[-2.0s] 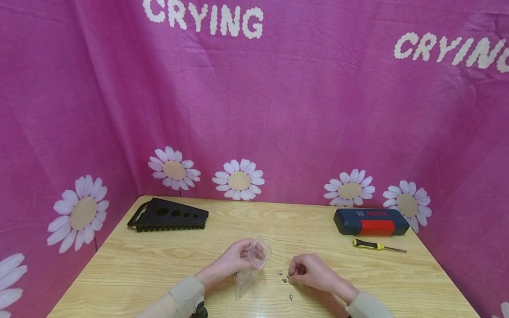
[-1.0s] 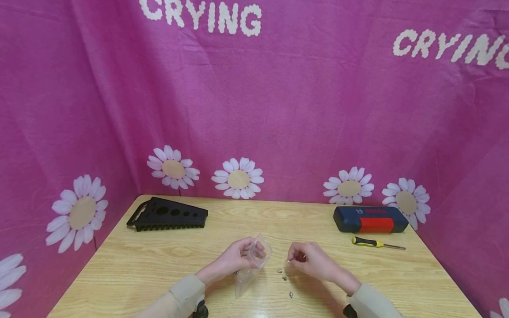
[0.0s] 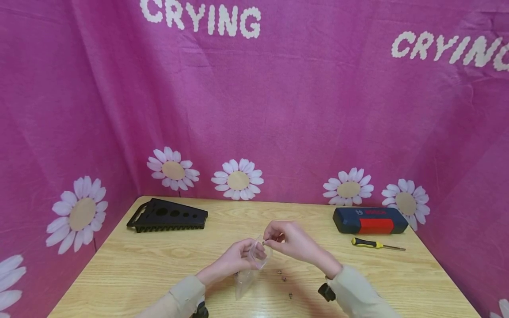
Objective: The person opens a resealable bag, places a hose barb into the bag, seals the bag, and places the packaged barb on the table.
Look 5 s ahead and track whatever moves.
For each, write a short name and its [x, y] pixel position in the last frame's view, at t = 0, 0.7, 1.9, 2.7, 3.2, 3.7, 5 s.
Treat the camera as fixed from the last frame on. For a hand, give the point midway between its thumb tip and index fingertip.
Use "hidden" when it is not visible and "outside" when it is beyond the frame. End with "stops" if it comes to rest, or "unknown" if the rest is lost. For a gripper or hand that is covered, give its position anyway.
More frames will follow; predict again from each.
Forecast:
small metal hose barb: [290, 296] [290, 296] [290, 295] [286, 267] [269, 244] hidden hidden
right hand: [269, 238] [282, 245] [290, 288] [289, 262] [273, 241] [270, 238] [286, 273]

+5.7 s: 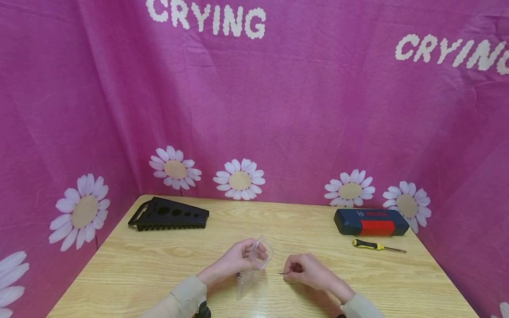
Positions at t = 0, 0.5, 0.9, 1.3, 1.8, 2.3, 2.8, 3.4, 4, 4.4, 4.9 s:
small metal hose barb: [284, 275] [280, 250] [265, 244] hidden hidden hidden hidden hidden hidden hidden hidden
small metal hose barb: [280, 273] [280, 273] [280, 273] [280, 273] [280, 273] [280, 273] [280, 272] [283, 257] [269, 244] [265, 245] hidden
right hand: [286, 270] [283, 245] [270, 241] [270, 239] [285, 246] [285, 264] [282, 267] [286, 252] [274, 240] [270, 239] [276, 241]

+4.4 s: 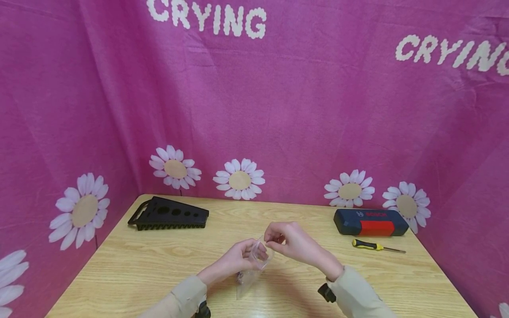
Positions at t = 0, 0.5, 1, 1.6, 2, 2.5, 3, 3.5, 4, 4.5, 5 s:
clear resealable plastic bag: [251, 269] [251, 268] [251, 269] [255, 268] [258, 267] [259, 268] [260, 268] [266, 264] [266, 260] [267, 255] [267, 254]
left hand: [268, 253] [267, 254] [268, 253] [267, 250] [267, 242] [265, 242] [263, 239] [262, 237] [258, 234] [257, 232] [257, 230]
right hand: [269, 239] [275, 241] [276, 247] [278, 245] [280, 243] [280, 246] [278, 251] [283, 243] [284, 238] [287, 234] [287, 233]

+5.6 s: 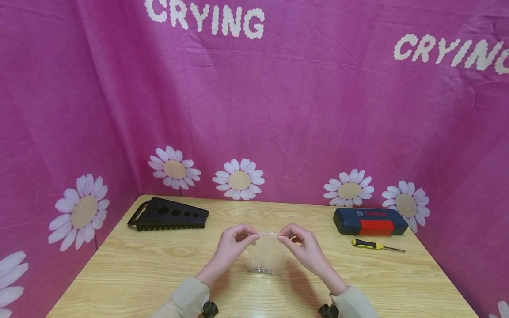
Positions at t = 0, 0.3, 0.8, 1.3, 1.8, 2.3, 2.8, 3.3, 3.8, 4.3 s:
left hand: [262, 232] [267, 232] [270, 232] [269, 234] [262, 233] [257, 233] [258, 236] [257, 240] [251, 236] [252, 236]
right hand: [280, 233] [276, 233] [273, 233] [274, 235] [282, 235] [285, 236] [288, 236] [280, 259] [281, 262] [281, 278]

